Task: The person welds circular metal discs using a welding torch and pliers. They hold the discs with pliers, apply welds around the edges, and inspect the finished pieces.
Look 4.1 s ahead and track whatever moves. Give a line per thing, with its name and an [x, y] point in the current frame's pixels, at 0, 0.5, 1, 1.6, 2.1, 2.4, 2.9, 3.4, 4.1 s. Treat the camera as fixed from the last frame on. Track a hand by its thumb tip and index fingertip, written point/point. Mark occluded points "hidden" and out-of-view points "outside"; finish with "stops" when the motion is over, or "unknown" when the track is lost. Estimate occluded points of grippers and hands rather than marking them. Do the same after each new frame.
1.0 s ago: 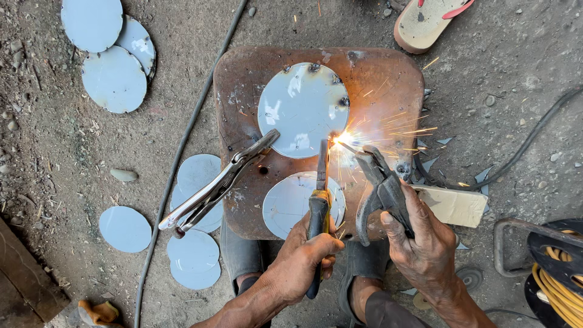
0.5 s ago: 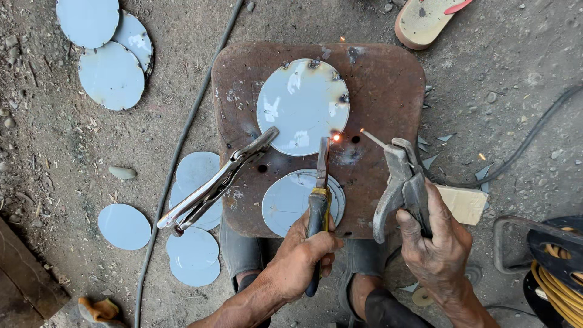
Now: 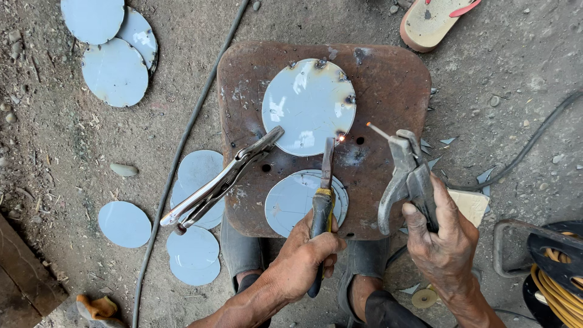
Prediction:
welding electrode holder: [414, 179] [432, 132] [402, 79] [409, 84] stops
yellow and black pliers: [323, 200] [323, 198] [327, 197] [336, 192] [357, 170] [362, 167] [340, 177] [319, 185] [310, 189]
silver locking pliers: [221, 182] [221, 182] [221, 182] [221, 182] [258, 182] [268, 180] [275, 181] [230, 176] [230, 176]
large tack-welded metal disc: [309, 108] [309, 107] [311, 107] [315, 101] [303, 90] [299, 88] [299, 87] [290, 88] [275, 86]
left hand: [339, 242]/[333, 235] [338, 240]/[333, 234] [341, 239]/[338, 229] [347, 213]/[337, 237] [257, 213]/[247, 200] [265, 220]/[261, 197] [277, 225]/[268, 194] [299, 242]/[267, 205] [335, 214]/[337, 206]
right hand: [405, 209]/[428, 177] [425, 164]/[443, 138] [398, 129]/[426, 104] [338, 269]/[335, 199] [362, 218]/[372, 185] [372, 213]/[376, 210] [357, 227]/[360, 216] [334, 232]/[335, 228] [331, 252]/[333, 225]

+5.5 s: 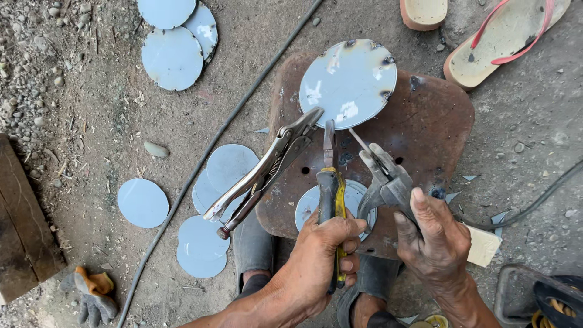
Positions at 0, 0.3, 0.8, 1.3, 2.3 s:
welding electrode holder: [396, 189] [395, 187] [397, 187] [419, 192] [396, 182]
right hand: [396, 212]/[417, 190] [396, 215]/[415, 191] [399, 214]/[415, 194] [414, 217]/[438, 197] [398, 211]/[416, 186]

